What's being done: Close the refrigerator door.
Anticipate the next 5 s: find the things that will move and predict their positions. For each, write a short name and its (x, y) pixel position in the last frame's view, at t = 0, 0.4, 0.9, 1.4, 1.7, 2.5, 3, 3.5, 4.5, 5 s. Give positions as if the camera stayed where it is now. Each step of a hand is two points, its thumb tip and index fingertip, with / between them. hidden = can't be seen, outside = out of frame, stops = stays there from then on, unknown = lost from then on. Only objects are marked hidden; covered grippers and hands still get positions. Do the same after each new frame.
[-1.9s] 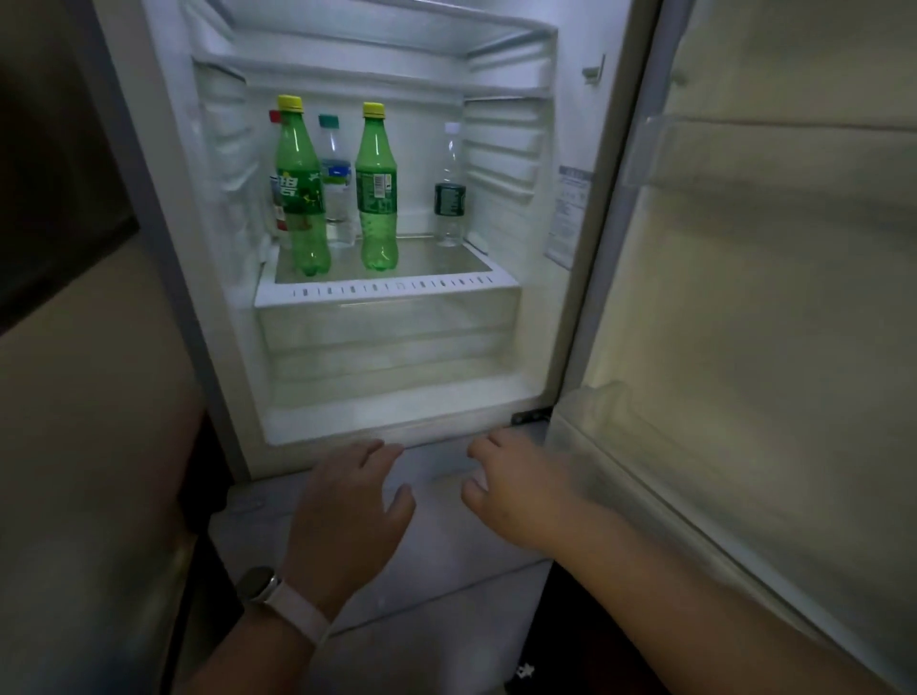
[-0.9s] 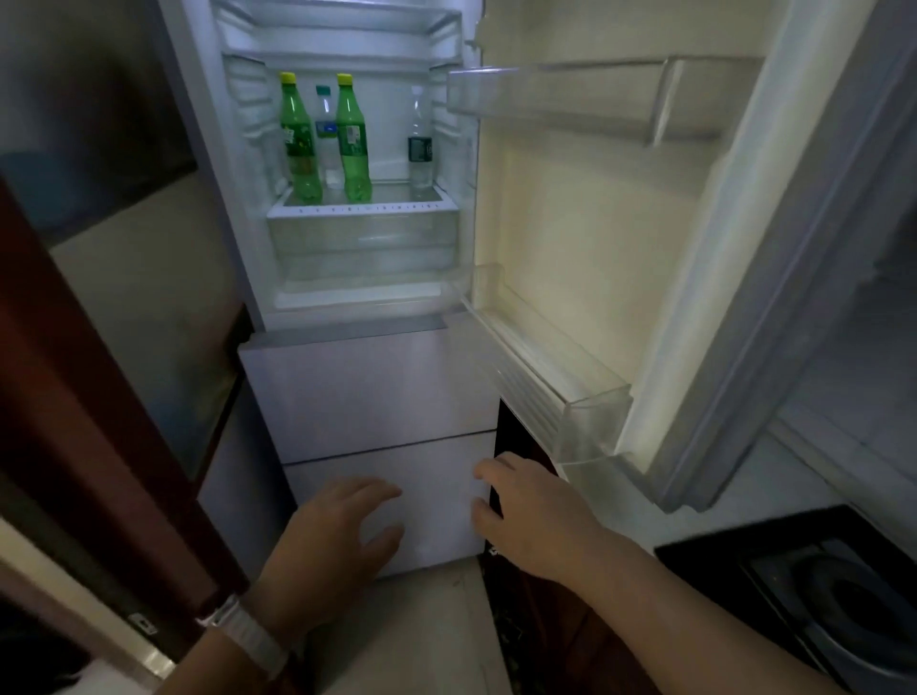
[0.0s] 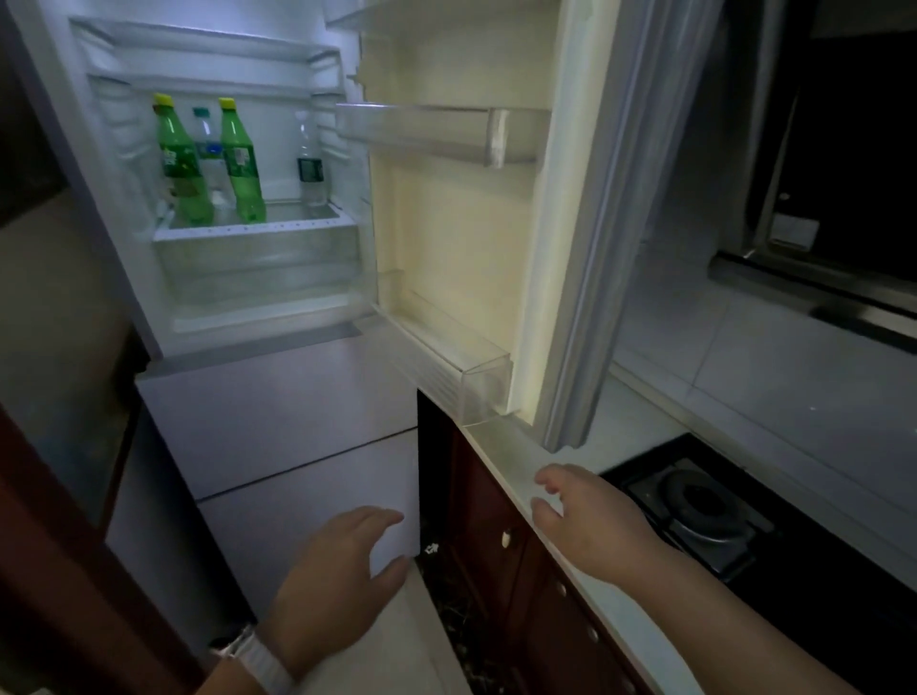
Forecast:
white refrigerator door: (509, 193) (509, 193) (443, 197) (357, 208) (323, 205) (257, 175) (237, 163) (239, 156) (213, 114) (213, 114)
left hand: (410, 556)/(404, 514) (543, 456)/(536, 406) (570, 429)/(562, 368) (474, 438)/(439, 386) (388, 424)/(314, 379) (191, 371)/(115, 331) (159, 323)/(93, 299) (157, 284)/(96, 268) (191, 314)/(170, 291) (255, 391)/(262, 375)
right hand: (531, 493)/(531, 471) (613, 385)/(630, 350) (576, 389)/(581, 334) (480, 423)/(465, 363) (392, 384)/(384, 324) (225, 344)/(215, 285) (217, 313)/(191, 272) (224, 298)/(192, 272) (255, 312)/(250, 304) (331, 365)/(338, 354)

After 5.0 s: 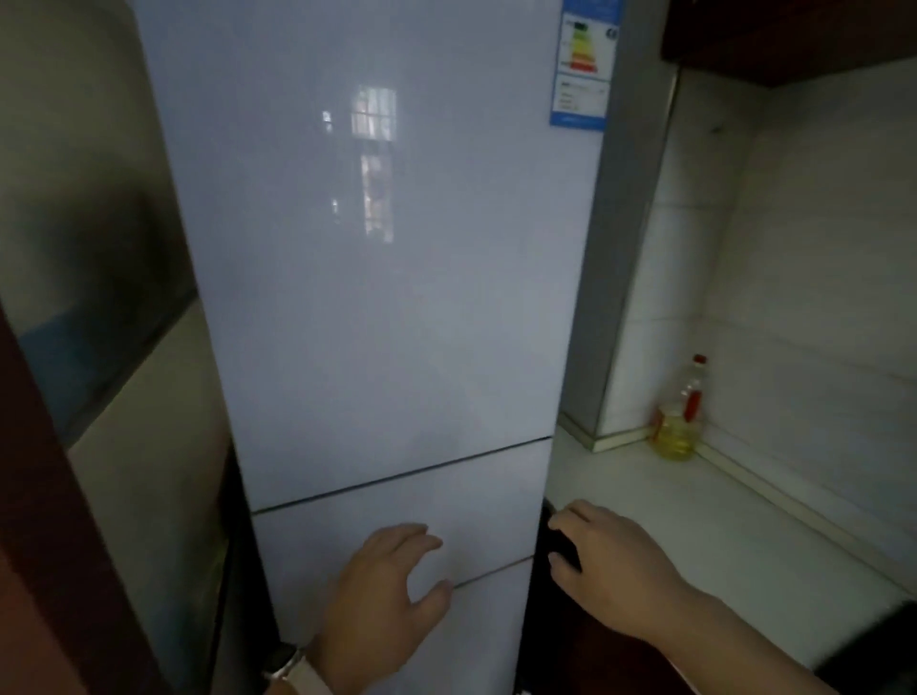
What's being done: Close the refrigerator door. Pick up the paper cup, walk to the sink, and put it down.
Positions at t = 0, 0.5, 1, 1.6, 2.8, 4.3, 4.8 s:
left hand: (452, 592)/(445, 553) outside/(734, 621) unknown
right hand: (543, 549)/(537, 524) outside/(861, 649) unknown

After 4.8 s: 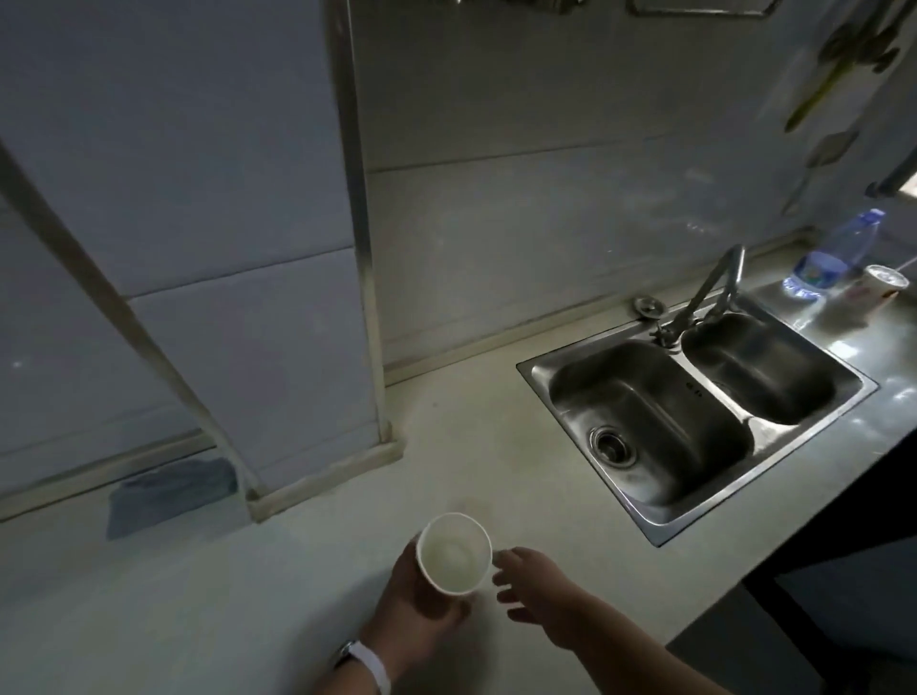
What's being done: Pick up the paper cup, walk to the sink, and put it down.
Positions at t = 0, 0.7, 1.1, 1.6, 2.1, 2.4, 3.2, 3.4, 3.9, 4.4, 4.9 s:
red paper cup with white inside: (453, 556) (450, 560) (449, 550) (541, 552) (763, 537) outside outside outside outside outside outside
left hand: (463, 617)/(441, 547) (472, 593)/(451, 536) (465, 596)/(442, 539) (542, 608)/(539, 538) (797, 616)/(766, 529) outside/(908, 537) outside outside outside outside outside
right hand: (494, 565)/(489, 577) (469, 546)/(459, 563) (469, 540)/(452, 558) (543, 542)/(516, 544) (786, 552)/(721, 549) outside/(904, 554) outside outside outside outside outside/(912, 294)

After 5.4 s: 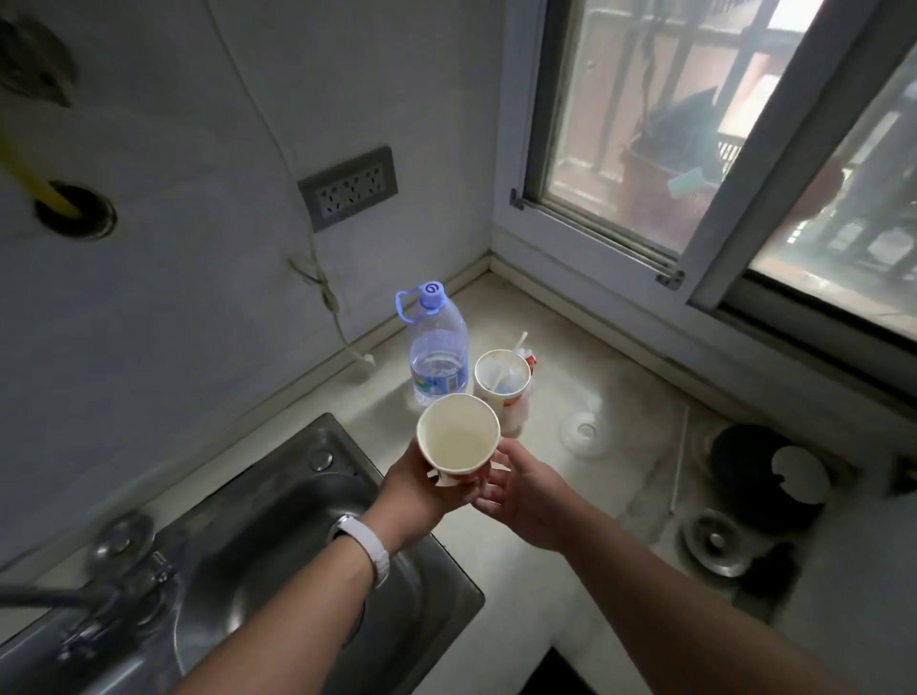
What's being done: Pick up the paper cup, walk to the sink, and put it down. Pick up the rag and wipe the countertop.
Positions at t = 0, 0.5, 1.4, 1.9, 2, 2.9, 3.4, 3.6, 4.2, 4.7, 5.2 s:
left hand: (487, 486)/(457, 447) (466, 490)/(442, 446) (447, 494)/(416, 446) (353, 507)/(353, 464) (333, 529)/(336, 475) outside unknown
right hand: (483, 442)/(466, 457) (474, 445)/(463, 450) (489, 456)/(485, 464) (462, 450)/(462, 441) (430, 470)/(436, 446) outside unknown

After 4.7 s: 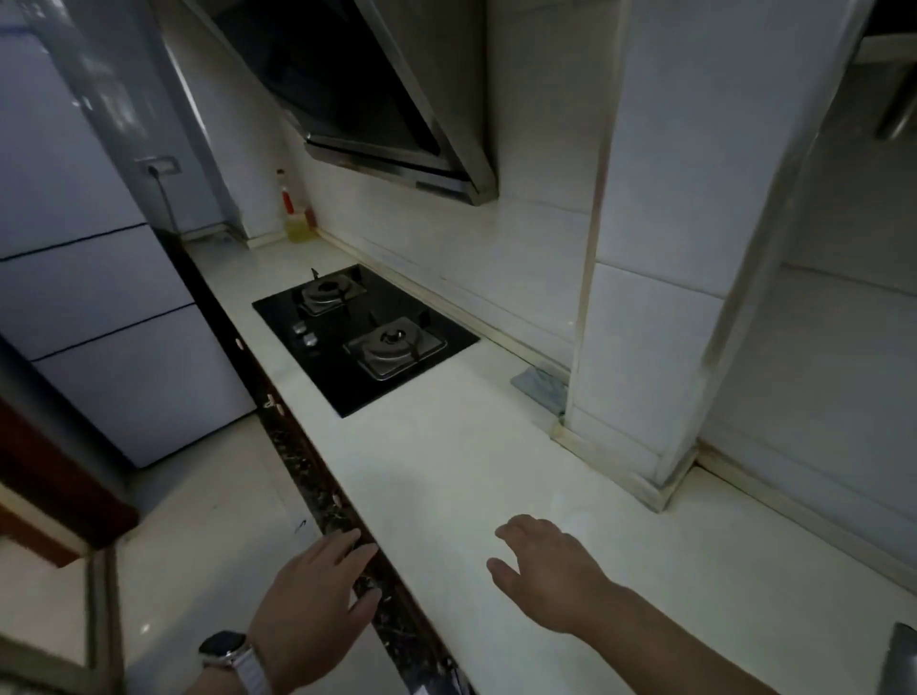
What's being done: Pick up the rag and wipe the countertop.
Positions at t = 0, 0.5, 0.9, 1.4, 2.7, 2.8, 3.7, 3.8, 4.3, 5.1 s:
blue-grey rag: (542, 388) (542, 388) (542, 388) (542, 388) (537, 390) (528, 396) (466, 492) (465, 491) (481, 508) (563, 586)
left hand: (384, 577)/(383, 527) (447, 442)/(443, 426) (459, 430)/(459, 431) (470, 395)/(479, 388) (506, 405)/(522, 399) (497, 413)/(513, 406) (423, 521)/(440, 513) (429, 509)/(448, 499) (460, 508)/(483, 504) (532, 596)/(558, 587)
right hand: (488, 557)/(497, 528) (522, 441)/(531, 428) (519, 427)/(536, 423) (503, 413)/(520, 416) (540, 410)/(542, 399) (531, 415)/(533, 406) (449, 531)/(465, 522) (443, 539)/(464, 525) (470, 524)/(488, 527) (546, 605)/(582, 587)

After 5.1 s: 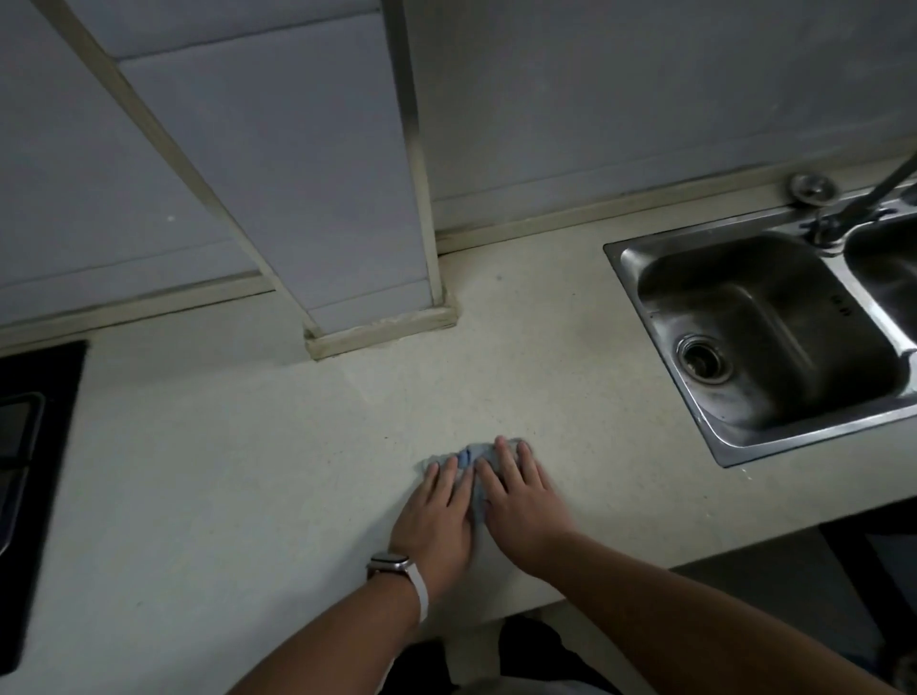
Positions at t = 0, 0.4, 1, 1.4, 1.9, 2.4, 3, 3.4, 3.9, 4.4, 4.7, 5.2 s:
blue-grey rag: (474, 467) (453, 437) (437, 406) (432, 395) (431, 382) (430, 369) (430, 357) (429, 354) (428, 354) (388, 385) (370, 431) (348, 522)
left hand: (469, 507)/(464, 468) (452, 487)/(443, 459) (438, 445)/(430, 402) (433, 436)/(425, 390) (430, 420)/(424, 376) (428, 407)/(424, 364) (427, 395)/(423, 354) (427, 388)/(424, 352) (421, 380)/(418, 346) (378, 412)/(375, 379) (362, 455)/(361, 422) (345, 547)/(351, 505)
right hand: (480, 497)/(483, 448) (460, 471)/(460, 421) (445, 436)/(445, 391) (442, 423)/(441, 381) (438, 407)/(438, 367) (436, 395)/(438, 355) (435, 382)/(437, 345) (437, 379)/(438, 343) (444, 371)/(436, 340) (420, 406)/(392, 370) (407, 450)/(380, 415) (389, 546)/(364, 498)

